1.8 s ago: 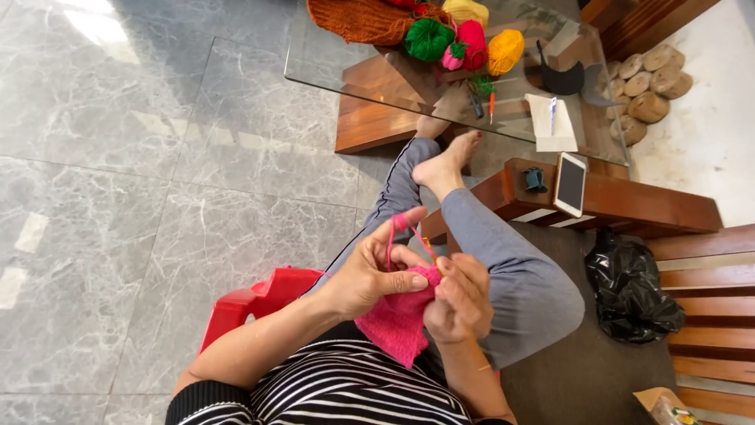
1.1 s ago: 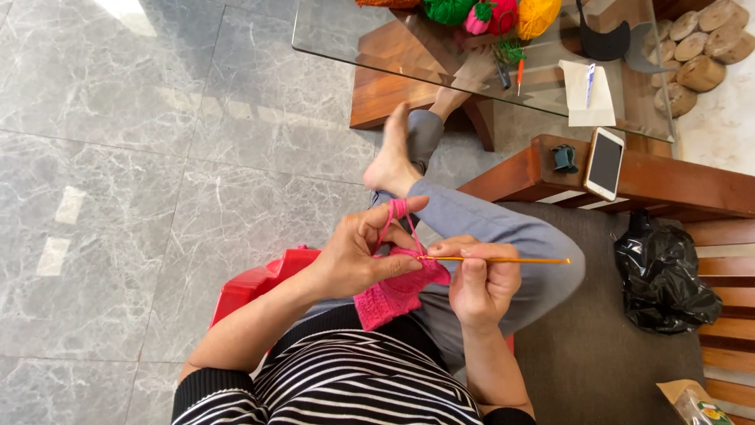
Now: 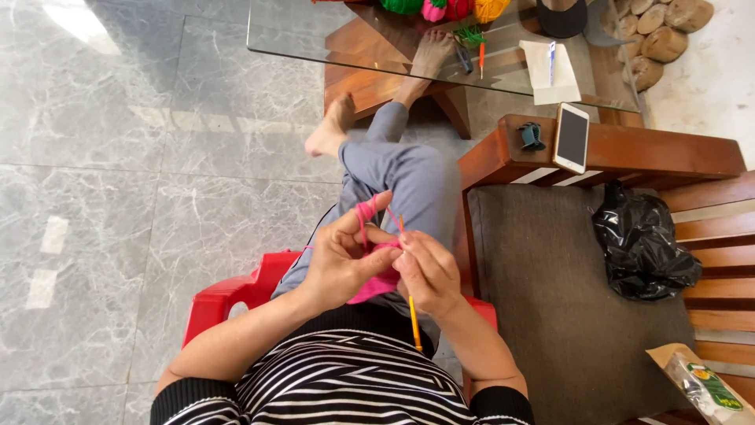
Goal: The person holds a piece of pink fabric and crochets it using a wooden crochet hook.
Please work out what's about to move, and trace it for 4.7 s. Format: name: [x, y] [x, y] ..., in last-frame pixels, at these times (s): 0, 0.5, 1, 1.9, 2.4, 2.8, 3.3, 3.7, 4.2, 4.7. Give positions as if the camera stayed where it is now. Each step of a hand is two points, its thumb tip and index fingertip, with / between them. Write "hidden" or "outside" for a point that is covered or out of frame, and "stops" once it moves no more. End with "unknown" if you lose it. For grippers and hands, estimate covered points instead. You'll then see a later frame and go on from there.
pink crocheted fabric: [380, 276] [379, 280] [385, 279] [382, 284] [370, 288] [386, 287] [378, 284] [383, 283] [372, 296] [384, 286]
orange crochet hook: [409, 287] [455, 306] [443, 266] [445, 278] [470, 268] [441, 274] [419, 279] [461, 284] [475, 291] [461, 305]
left hand: [402, 255]/[391, 194] [395, 261]/[398, 213] [401, 258]/[394, 215] [394, 271]/[361, 165] [389, 262]/[391, 186] [401, 272]/[399, 197] [403, 272]/[369, 181] [399, 269]/[381, 174] [389, 281]/[409, 212] [396, 267]/[389, 188]
right hand: [397, 260]/[399, 257] [427, 289]/[429, 284] [419, 253]/[418, 255] [418, 267]/[415, 268] [449, 265]/[446, 263] [419, 269]/[419, 269] [405, 274]/[403, 273] [435, 273]/[429, 268] [449, 287]/[445, 281] [440, 296]/[436, 291]

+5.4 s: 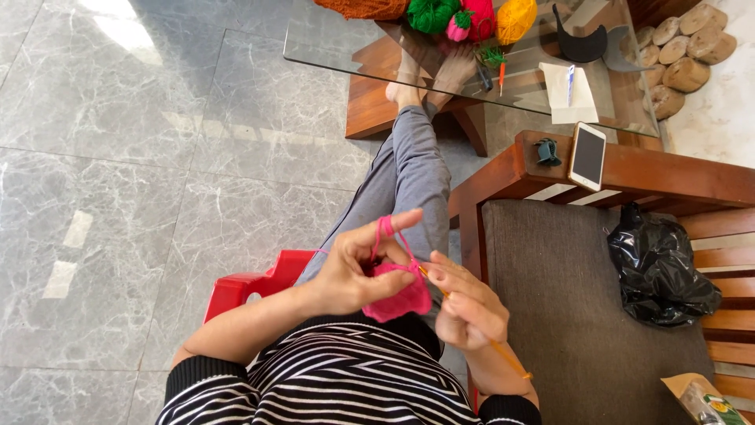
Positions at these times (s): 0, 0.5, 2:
orange crochet hook: [474, 321] [451, 306] [499, 292]
left hand: [413, 278]/[418, 213] [421, 283]/[396, 200] [408, 278]/[431, 246]
right hand: [452, 308]/[453, 304] [432, 299]/[432, 293] [479, 289]/[481, 287]

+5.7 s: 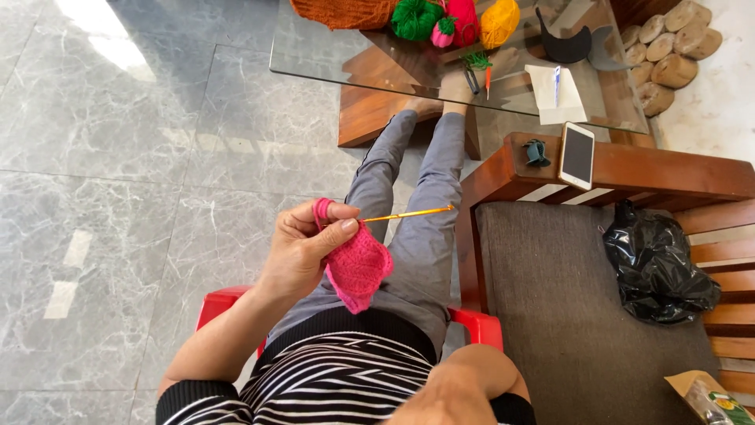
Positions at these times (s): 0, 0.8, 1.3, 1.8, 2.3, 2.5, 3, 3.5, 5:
pink crocheted fabric: [356, 264] [378, 298] [384, 278] [371, 283] [370, 286] [377, 285] [380, 282] [369, 288] [374, 288]
orange crochet hook: [401, 215] [429, 260] [434, 242] [405, 280] [431, 272] [425, 249] [437, 238] [449, 256] [420, 291]
left hand: [354, 226]/[351, 213] [383, 266]/[392, 255] [387, 267]/[382, 211] [392, 264]/[381, 205] [386, 255]/[389, 236] [385, 256]/[386, 241] [396, 271]/[401, 234] [388, 270]/[391, 238] [386, 258]/[382, 222]
right hand: outside [393, 270]/[387, 251] [416, 241]/[412, 240] [386, 267]/[388, 266] [402, 265]/[400, 261] [416, 252]/[408, 248] [437, 236]/[431, 238] [433, 255]/[428, 252] [392, 271]/[394, 266]

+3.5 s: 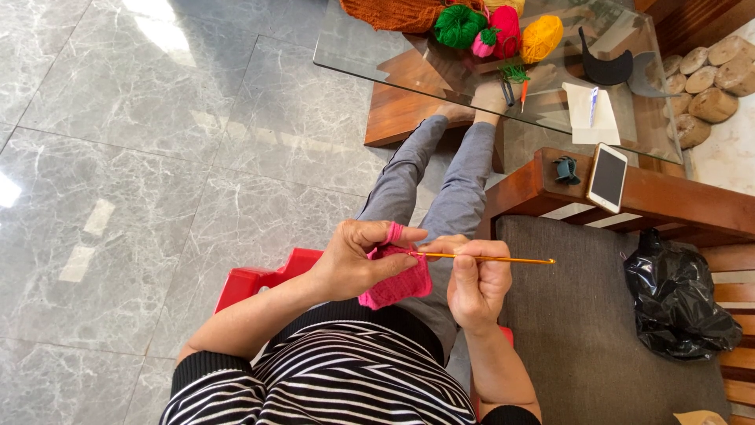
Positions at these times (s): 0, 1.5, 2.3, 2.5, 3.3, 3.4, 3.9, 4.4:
pink crocheted fabric: [398, 280] [402, 281] [394, 279] [396, 281] [401, 275] [404, 280] [427, 281] [408, 268]
orange crochet hook: [481, 257] [449, 289] [477, 279] [481, 258] [472, 243] [457, 250] [475, 251] [471, 263]
left hand: [417, 264]/[424, 233] [416, 253]/[418, 217] [411, 256]/[411, 244] [414, 259]/[405, 249] [411, 252]/[415, 223] [415, 258]/[412, 203] [410, 240]/[415, 202] [375, 217]/[396, 190]
right hand: [466, 254]/[460, 252] [423, 265]/[425, 261] [455, 265]/[441, 263] [464, 255]/[457, 258] [452, 242]/[449, 243] [435, 245]/[435, 248] [463, 251]/[459, 254] [445, 255]/[446, 250]

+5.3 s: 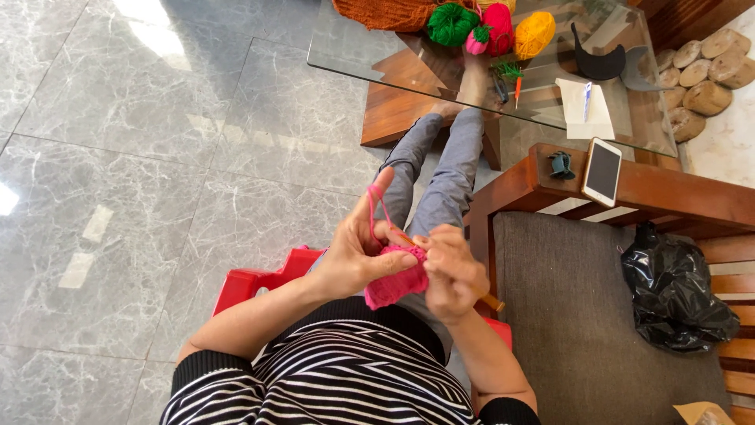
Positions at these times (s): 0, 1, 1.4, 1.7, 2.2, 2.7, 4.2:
pink crocheted fabric: [396, 280] [396, 288] [396, 280] [391, 283] [384, 280] [373, 294] [400, 273]
orange crochet hook: [448, 269] [475, 253] [441, 272] [442, 267] [474, 283] [473, 253] [438, 277]
left hand: [417, 266]/[385, 170] [412, 270]/[417, 192] [412, 256]/[401, 198] [409, 257]/[390, 176] [405, 257]/[403, 183] [400, 272]/[424, 220] [422, 266]/[408, 199]
right hand: [426, 259]/[424, 260] [455, 253]/[453, 252] [416, 255]/[418, 253] [420, 258]/[419, 256] [453, 275]/[453, 267] [464, 258]/[457, 256] [428, 257]/[423, 261]

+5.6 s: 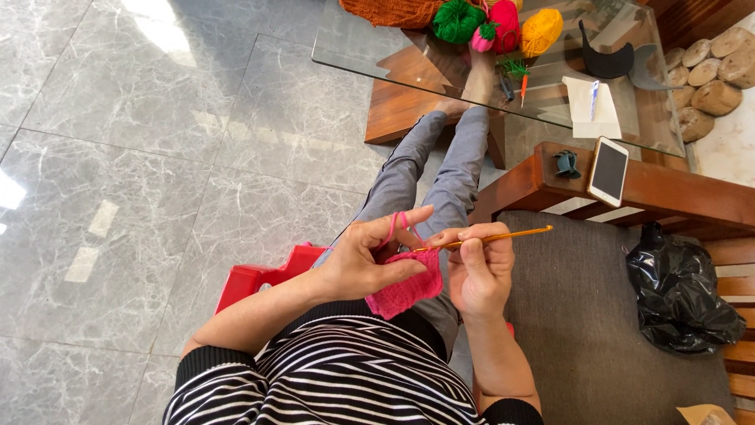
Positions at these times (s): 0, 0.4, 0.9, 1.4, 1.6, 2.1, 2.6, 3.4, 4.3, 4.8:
pink crocheted fabric: [405, 284] [405, 286] [396, 294] [407, 283] [399, 277] [406, 255] [409, 259] [396, 274] [395, 273] [392, 254]
orange crochet hook: [483, 240] [492, 253] [489, 250] [459, 246] [461, 239] [477, 260] [456, 280] [469, 250] [453, 296] [457, 271]
left hand: [424, 268]/[430, 213] [424, 263]/[422, 211] [416, 278]/[433, 218] [421, 271]/[430, 231] [423, 265]/[422, 218] [415, 254]/[418, 190] [422, 260]/[422, 200] [409, 274]/[425, 235] [402, 255]/[417, 231] [413, 249]/[422, 215]
right hand: [473, 241]/[466, 239] [473, 250]/[466, 248] [473, 254]/[467, 251] [452, 246]/[446, 246] [451, 241]/[444, 242] [451, 252]/[454, 247] [441, 259]/[436, 261] [459, 252]/[455, 252] [424, 280]/[421, 282] [430, 256]/[430, 250]

